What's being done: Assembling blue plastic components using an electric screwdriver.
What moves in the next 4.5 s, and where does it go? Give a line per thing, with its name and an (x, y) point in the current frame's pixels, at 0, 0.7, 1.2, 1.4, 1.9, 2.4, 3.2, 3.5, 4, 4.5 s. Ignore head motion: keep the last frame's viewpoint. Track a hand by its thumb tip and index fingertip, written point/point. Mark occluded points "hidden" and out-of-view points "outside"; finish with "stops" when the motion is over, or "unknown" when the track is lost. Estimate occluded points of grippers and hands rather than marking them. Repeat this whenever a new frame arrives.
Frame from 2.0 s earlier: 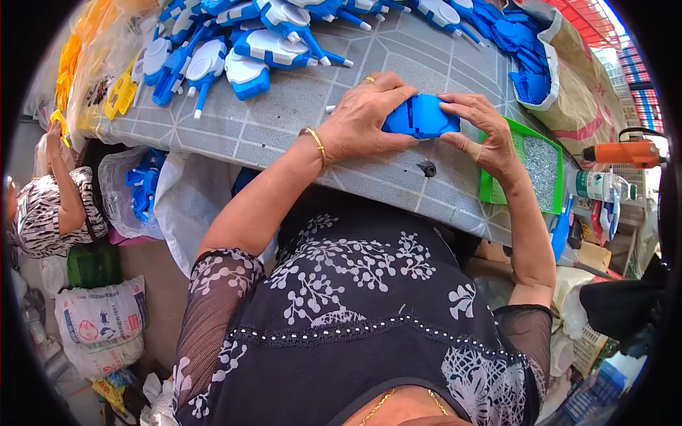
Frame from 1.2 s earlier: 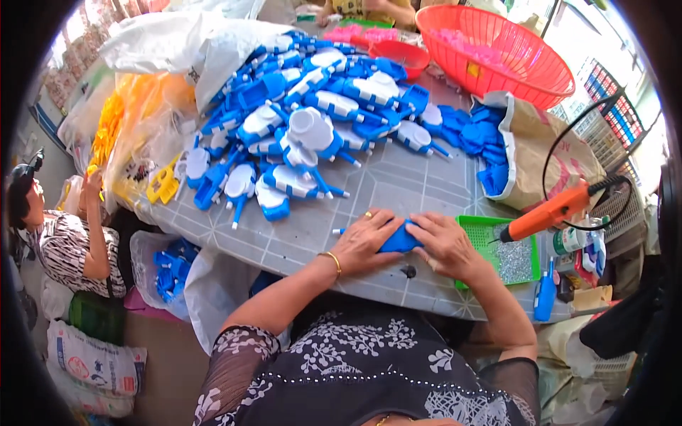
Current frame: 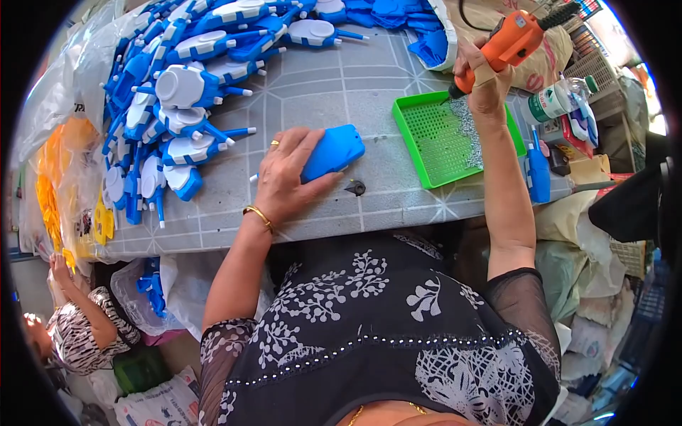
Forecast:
orange electric screwdriver: (503, 48) (501, 53) (504, 56) (517, 58) (422, 64) (414, 75) (404, 76) (388, 60) (478, 46) (513, 26)
blue and white toy tank body: (318, 157) (318, 156) (318, 157) (318, 156) (320, 156) (319, 156) (321, 157) (320, 156) (219, 268) (226, 261)
blue plastic cover: (341, 147) (342, 146) (342, 147) (341, 147) (343, 147) (343, 146) (345, 148) (343, 147) (225, 251) hidden
left hand: (333, 176)/(323, 135) (332, 177)/(322, 132) (333, 177)/(322, 132) (334, 177)/(322, 133) (338, 175)/(324, 131) (340, 175)/(326, 132) (342, 176)/(326, 134) (339, 175)/(327, 132) (241, 272)/(207, 255) (237, 258)/(214, 249)
right hand: (461, 40)/(464, 49) (462, 46)/(468, 51) (471, 47)/(476, 50) (486, 40)/(492, 43) (409, 56)/(421, 74) (403, 64)/(419, 83) (383, 76)/(400, 84) (363, 77)/(376, 74) (442, 42)/(445, 43) (233, 134)/(243, 121)

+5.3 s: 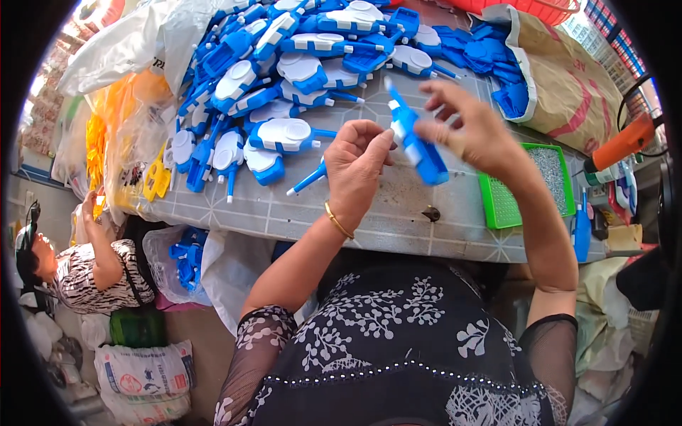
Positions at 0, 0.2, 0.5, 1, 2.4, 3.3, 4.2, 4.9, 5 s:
orange electric screwdriver: (624, 142) (624, 142) (624, 142) (624, 142) (624, 142) (624, 142) (600, 118) (585, 125) (582, 126)
blue and white toy tank body: (418, 144) (413, 148) (420, 156) (435, 165) (421, 166) stops
blue plastic cover: hidden hidden hidden hidden (452, 154) (442, 164) stops
blue and white toy tank body: (323, 170) (351, 150) (318, 140) (326, 137) stops
left hand: (397, 142)/(387, 129) (406, 164)/(402, 155) (368, 162)/(366, 157) (433, 190)/(437, 143) (428, 192)/(422, 143) (430, 188)/(425, 143) (424, 188)/(416, 146) (426, 186)/(418, 145) unknown
right hand: (418, 134)/(420, 96) (420, 171)/(412, 127) (436, 175)/(421, 145) (497, 101)/(494, 94) (444, 177)/(443, 128) (450, 184)/(438, 151) (598, 123)/(602, 113) (556, 119)/(561, 108) (554, 117)/(559, 110)

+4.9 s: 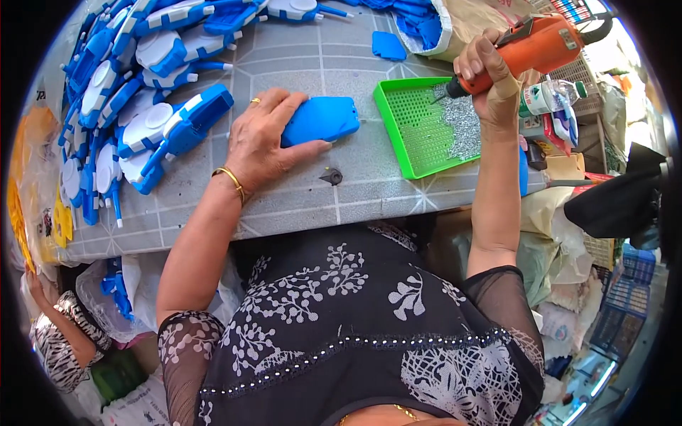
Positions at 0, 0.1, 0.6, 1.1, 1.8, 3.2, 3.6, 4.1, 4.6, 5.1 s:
orange electric screwdriver: (522, 53) (516, 55) (509, 58) (510, 61) (457, 56) (509, 59) (523, 56) stops
blue and white toy tank body: (304, 121) (304, 122) (305, 124) (305, 121) (308, 123) (286, 129) (185, 289) hidden hidden hidden
blue plastic cover: (335, 116) (335, 116) (336, 117) (336, 116) (335, 118) (319, 116) (180, 275) hidden hidden hidden
blue and white toy tank body: (195, 119) (195, 119) (195, 119) (195, 119) (195, 119) (195, 119) (195, 119) (248, 145) (283, 149) (259, 190)
blue plastic cover: (389, 46) (389, 46) (389, 46) (389, 46) (389, 46) (389, 46) (389, 46) (389, 46) (386, 40) (283, 119)
right hand: (480, 47)/(485, 36) (476, 45)/(483, 38) (468, 46)/(478, 41) (471, 48)/(480, 44) (439, 32)/(438, 42) (464, 35)/(471, 30) (378, 74)/(379, 60) (265, 119)/(264, 109) (390, 57)/(374, 26) (292, 144)/(275, 80)

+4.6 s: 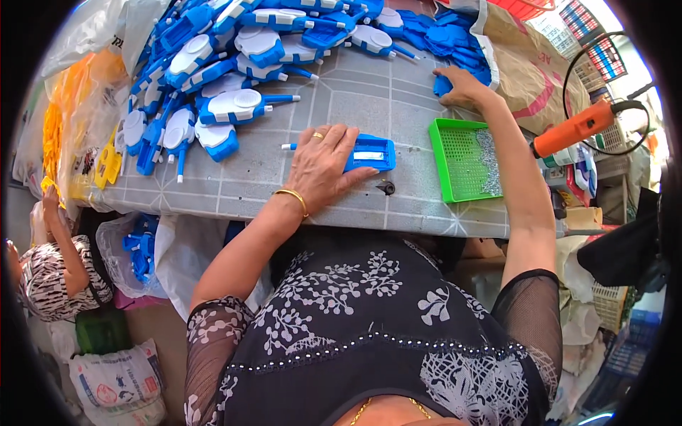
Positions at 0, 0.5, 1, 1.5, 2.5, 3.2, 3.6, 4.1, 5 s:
orange electric screwdriver: (575, 128) (575, 128) (575, 128) (575, 128) (575, 128) (575, 128) (575, 128) (564, 129) (536, 131)
blue and white toy tank body: (354, 153) (345, 169) (345, 169) (339, 158) (336, 156) (343, 152) (353, 152) stops
blue plastic cover: (442, 84) (367, 126) (382, 163) (379, 152) (374, 150) (369, 151) (377, 150) stops
left hand: (370, 172)/(355, 131) (365, 122)/(362, 101) (379, 141)/(384, 131) (368, 180)/(350, 130) (367, 177)/(351, 133) (368, 173)/(356, 132) (360, 173)/(351, 135) stops
right hand: (444, 99)/(433, 70) (365, 149)/(363, 96) (402, 182)/(382, 137) (393, 173)/(389, 138) (390, 171)/(380, 140) (390, 168)/(377, 142) (515, 142)/(532, 139) (548, 106)/(554, 98) (507, 112)/(513, 112)

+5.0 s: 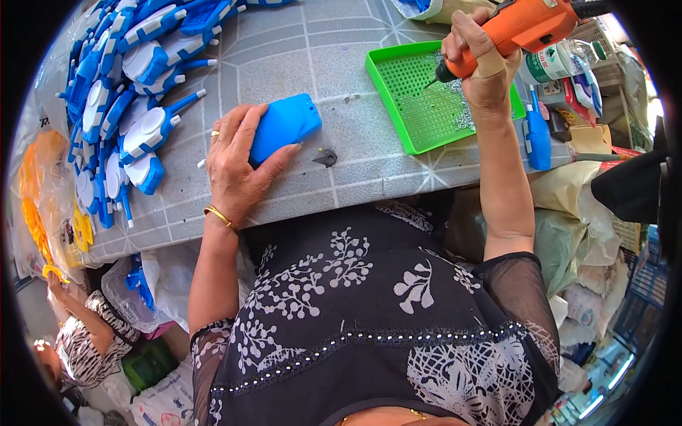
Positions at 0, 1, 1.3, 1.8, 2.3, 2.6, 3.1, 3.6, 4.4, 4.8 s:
orange electric screwdriver: (514, 30) (412, 6) (408, 10) (416, 15) (444, 28) (446, 24) (427, 20) (442, 8) outside outside
right hand: (464, 19)/(473, 18) outside/(381, 7) outside/(363, 12) (328, 13)/(359, 26) (372, 17)/(393, 43) (364, 17)/(388, 43) (303, 27)/(343, 36) (346, 14)/(360, 22) (325, 11)/(334, 6) outside

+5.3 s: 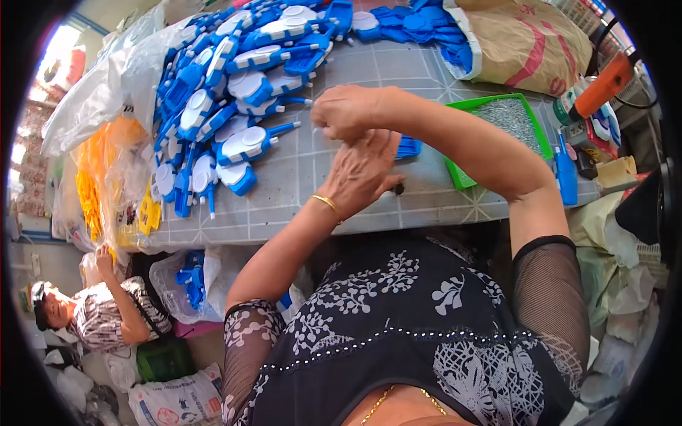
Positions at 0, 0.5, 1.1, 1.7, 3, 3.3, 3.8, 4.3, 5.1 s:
blue and white toy tank body: (392, 147) (376, 142) (368, 147) (366, 157) stops
blue plastic cover: hidden hidden hidden (350, 136) (395, 154) (400, 155) (371, 122) (402, 119) (397, 144)
left hand: (394, 175)/(394, 136) (385, 159)/(373, 125) (391, 165)/(375, 129) (341, 125)/(338, 109) (371, 144)/(366, 129) (374, 147)/(366, 129) (374, 150)/(364, 145) (390, 169)/(367, 126) (393, 171)/(372, 130)
right hand: (331, 135)/(327, 127) (451, 63)/(448, 58) (466, 43)/(463, 39) (355, 142)/(343, 93) (390, 176)/(390, 137) (405, 153)/(407, 137) (363, 138)/(373, 97) (392, 143)/(396, 85) (412, 160)/(380, 129)

